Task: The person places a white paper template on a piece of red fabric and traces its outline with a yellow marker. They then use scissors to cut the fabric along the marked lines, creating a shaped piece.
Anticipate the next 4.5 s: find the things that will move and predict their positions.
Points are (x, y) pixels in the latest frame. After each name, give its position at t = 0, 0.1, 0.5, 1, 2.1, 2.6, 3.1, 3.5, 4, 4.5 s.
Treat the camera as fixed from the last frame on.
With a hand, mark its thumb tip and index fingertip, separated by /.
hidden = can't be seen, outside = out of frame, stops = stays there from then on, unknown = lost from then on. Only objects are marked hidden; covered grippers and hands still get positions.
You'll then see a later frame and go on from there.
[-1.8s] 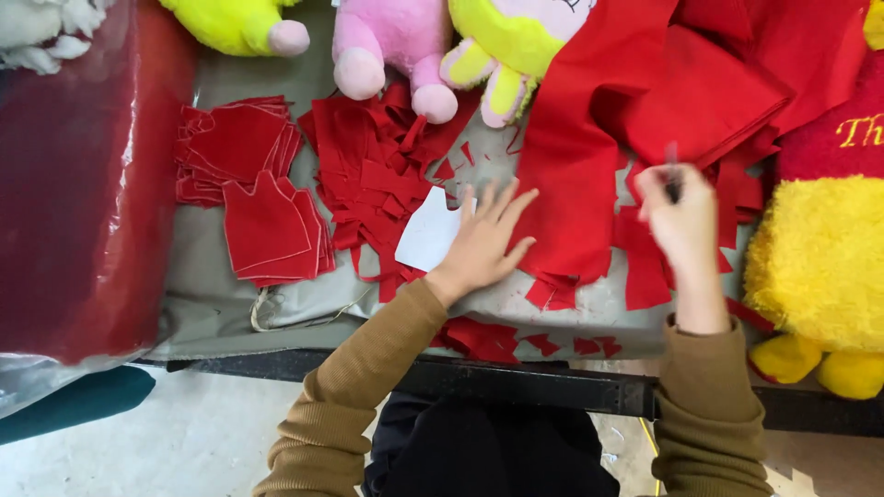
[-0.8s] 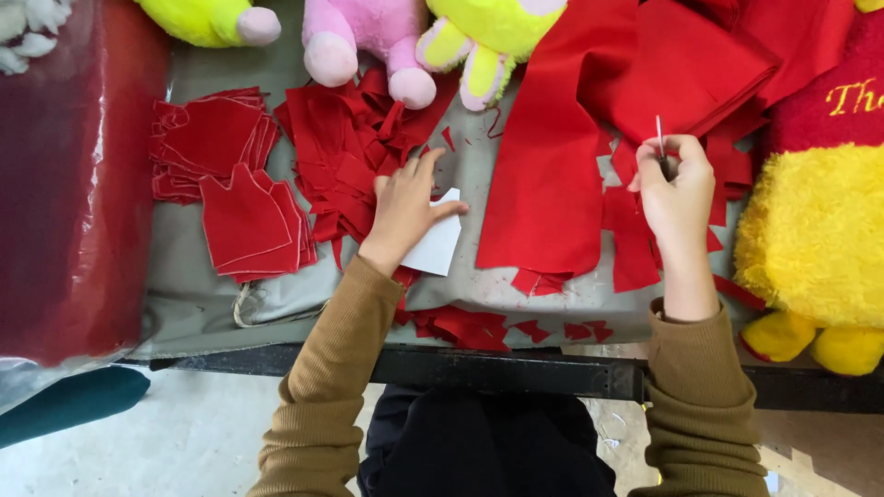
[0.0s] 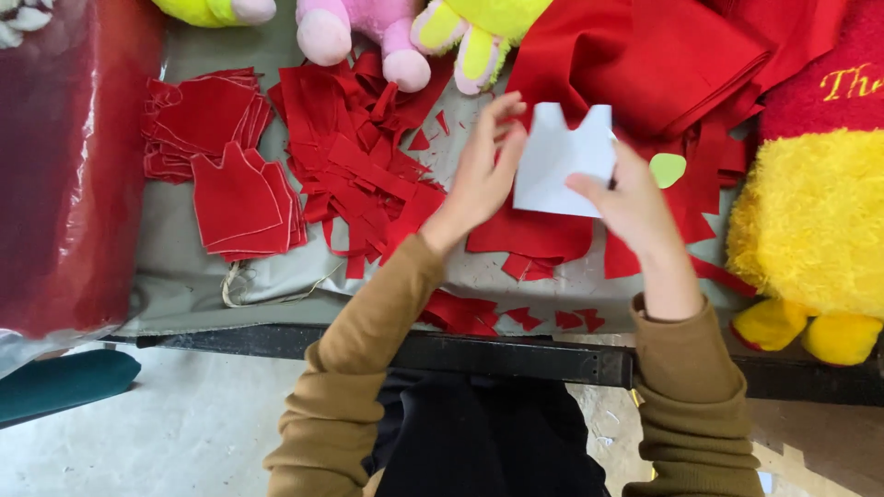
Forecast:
white paper template: (564, 164) (565, 180) (546, 164) (533, 207) (526, 200) stops
black thread snips: (631, 150) (628, 152) (614, 161) stops
long red fabric panel: (541, 90) (541, 90) (541, 90) (541, 90) (541, 90) (541, 90) (541, 90) (541, 90) (517, 115) (525, 113)
left hand: (517, 133)/(515, 92) (525, 185)/(536, 142) (498, 175)/(510, 139) (510, 236)/(518, 187) (496, 219)/(512, 186) (497, 219)/(512, 191) (519, 222)/(505, 194) (519, 212)/(527, 182) stops
right hand: (573, 181)/(581, 146) (575, 197)/(574, 159) (553, 171)/(585, 145) (555, 200)/(571, 185) (545, 197)/(570, 201) (547, 195)/(569, 200) (646, 174)/(655, 154) (660, 176)/(680, 164) (570, 237)/(579, 231) (591, 211)/(604, 196)

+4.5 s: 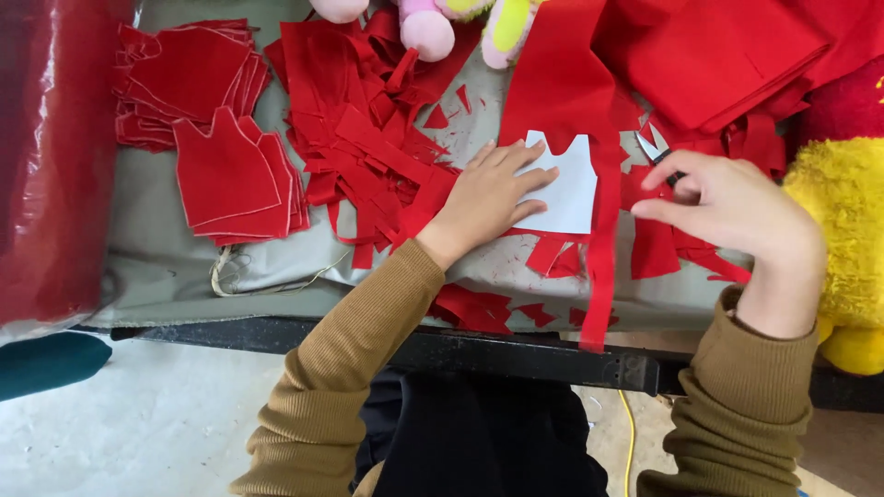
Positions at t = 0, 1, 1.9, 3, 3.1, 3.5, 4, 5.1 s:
white paper template: (559, 186) (562, 182) (566, 181) (560, 156) (562, 156) (561, 155) (565, 155) (567, 130)
yellow tailor's chalk: (728, 185) (717, 196) (649, 146) (640, 164) (646, 183) (649, 205) (653, 227) hidden
long red fabric panel: (559, 94) (559, 94) (563, 95) (559, 72) stops
narrow red fabric scrap: (544, 255) (544, 255) (544, 255) (544, 255) (544, 255) (626, 255) (761, 163) (761, 163)
left hand: (541, 204)/(553, 172) (545, 201)/(556, 172) (548, 204)/(564, 167) (543, 175)/(559, 138) (544, 175)/(560, 137) (542, 177)/(559, 138) (554, 220)/(563, 137) (539, 157)/(569, 120)
right hand: (634, 210)/(644, 193) (714, 172)/(726, 160) (604, 128)/(639, 109) (602, 150)/(622, 136) (604, 171)/(609, 169) (613, 214)/(613, 198) (600, 235)/(633, 203) (657, 185)/(642, 156)

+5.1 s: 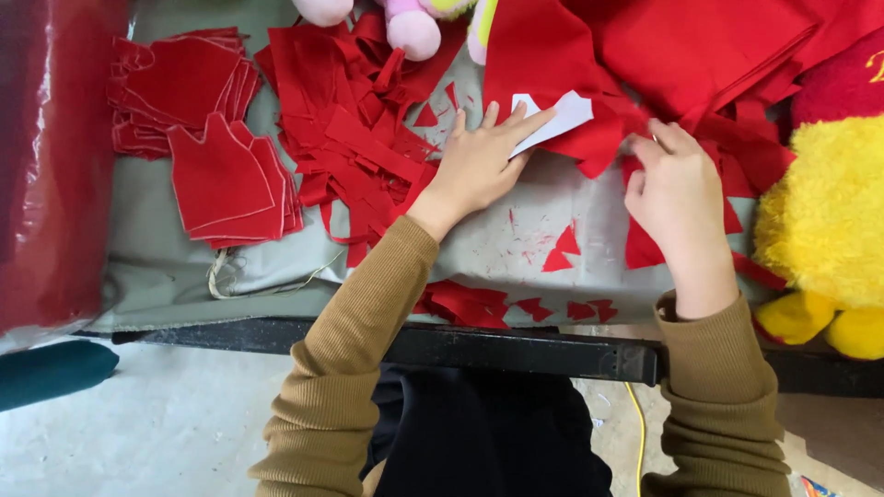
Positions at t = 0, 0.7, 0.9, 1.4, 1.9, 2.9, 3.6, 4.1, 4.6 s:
white paper template: (552, 121) (554, 146) (557, 134) (550, 146) (551, 154) (554, 156) (555, 153) stops
yellow tailor's chalk: hidden (678, 184) hidden hidden hidden hidden (592, 193) (585, 188) (585, 196)
left hand: (526, 150)/(554, 111) (534, 191)/(554, 132) (531, 167)/(552, 122) (540, 189)/(556, 132) (542, 187)/(556, 140) (523, 173)/(546, 146) (536, 181)/(566, 162) stops
right hand: (647, 173)/(631, 145) (632, 167)/(655, 157) (554, 185)/(608, 135) (638, 169)/(627, 160) (625, 164)/(654, 195) (569, 193)/(573, 158) (589, 196)/(576, 192) (592, 193)/(575, 185) (597, 195)/(580, 189)

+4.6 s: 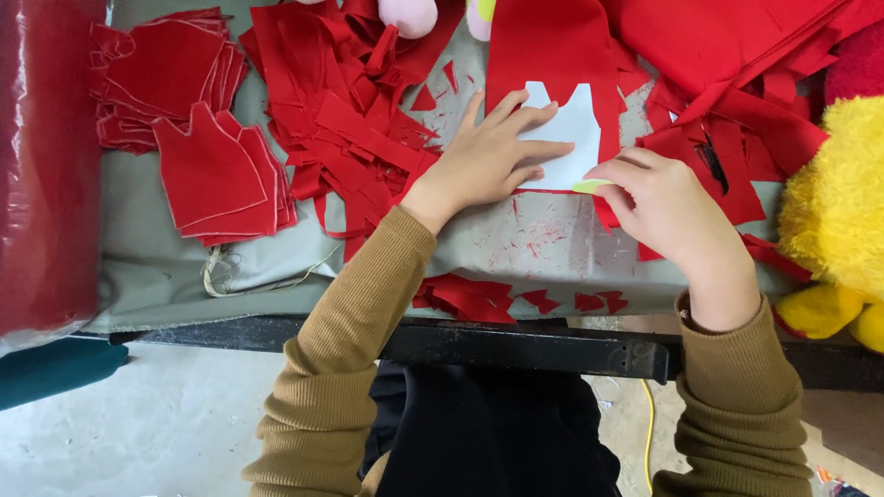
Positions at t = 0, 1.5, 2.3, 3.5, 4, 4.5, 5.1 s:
yellow tailor's chalk: (594, 185) (503, 188) (575, 191) (610, 178) (605, 169) (609, 172) (615, 175)
left hand: (540, 171)/(570, 150) (558, 160)/(559, 158) (541, 179)/(559, 159) (578, 181)/(580, 139) (576, 180)/(580, 132) stops
right hand: (606, 183)/(589, 178) (519, 185)/(513, 183) (597, 189)/(593, 192) (604, 182)/(616, 170) (605, 175)/(619, 167) (613, 127)/(631, 115) (616, 181)/(630, 163)

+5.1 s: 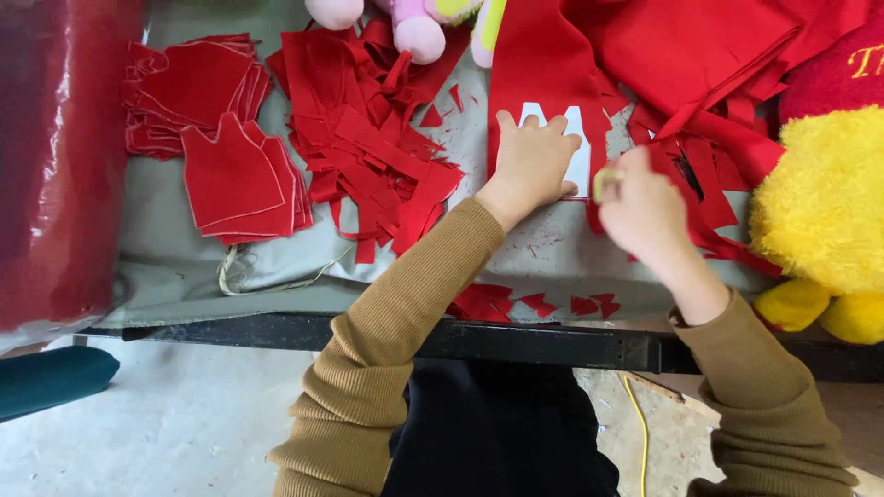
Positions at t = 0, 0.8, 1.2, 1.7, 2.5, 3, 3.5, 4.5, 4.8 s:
yellow tailor's chalk: (605, 184) (607, 148) (601, 142) (595, 130) (610, 93) (600, 115) (600, 131) (602, 82) (574, 89)
left hand: (570, 189)/(573, 145) (572, 188)/(572, 144) (574, 186)/(574, 144) (570, 189)/(574, 145) (574, 190)/(575, 137) (563, 182)/(571, 138) (563, 170)/(576, 140) (561, 179)/(572, 137) (567, 183)/(573, 134)
right hand: (606, 188)/(618, 173) (607, 144)/(614, 136) (605, 141)/(605, 132) (593, 134)/(604, 130) (614, 90)/(618, 79) (603, 110)/(608, 113) (601, 130)/(602, 130) (607, 78)/(606, 83) (574, 87)/(571, 89)

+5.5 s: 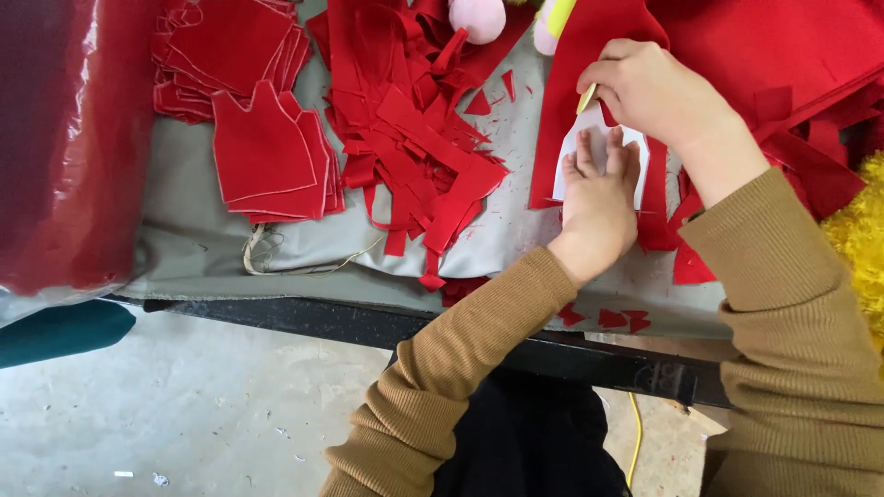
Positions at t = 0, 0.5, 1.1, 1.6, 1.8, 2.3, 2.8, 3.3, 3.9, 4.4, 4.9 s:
yellow tailor's chalk: (587, 97) (576, 118) (560, 152) (558, 186) (554, 193) (651, 96) (608, 89) (592, 91) (592, 91) (607, 91) (617, 113)
left hand: (621, 201)/(631, 145) (620, 209)/(628, 147) (622, 211)/(612, 162) (618, 204)/(616, 171) (621, 208)/(621, 166) (613, 203)/(632, 146) (612, 203)/(636, 144) (622, 207)/(642, 136) (616, 207)/(643, 139) (619, 202)/(639, 142) (615, 195)/(634, 137)
right hand: (602, 84)/(584, 90) (593, 109)/(580, 114) (580, 138)/(563, 153) (569, 167)/(565, 188) (572, 181)/(564, 194) (652, 96)/(657, 100) (614, 86)/(620, 94) (603, 87)/(606, 97) (608, 88)/(617, 99) (620, 91)/(630, 108) (629, 116)/(643, 135)

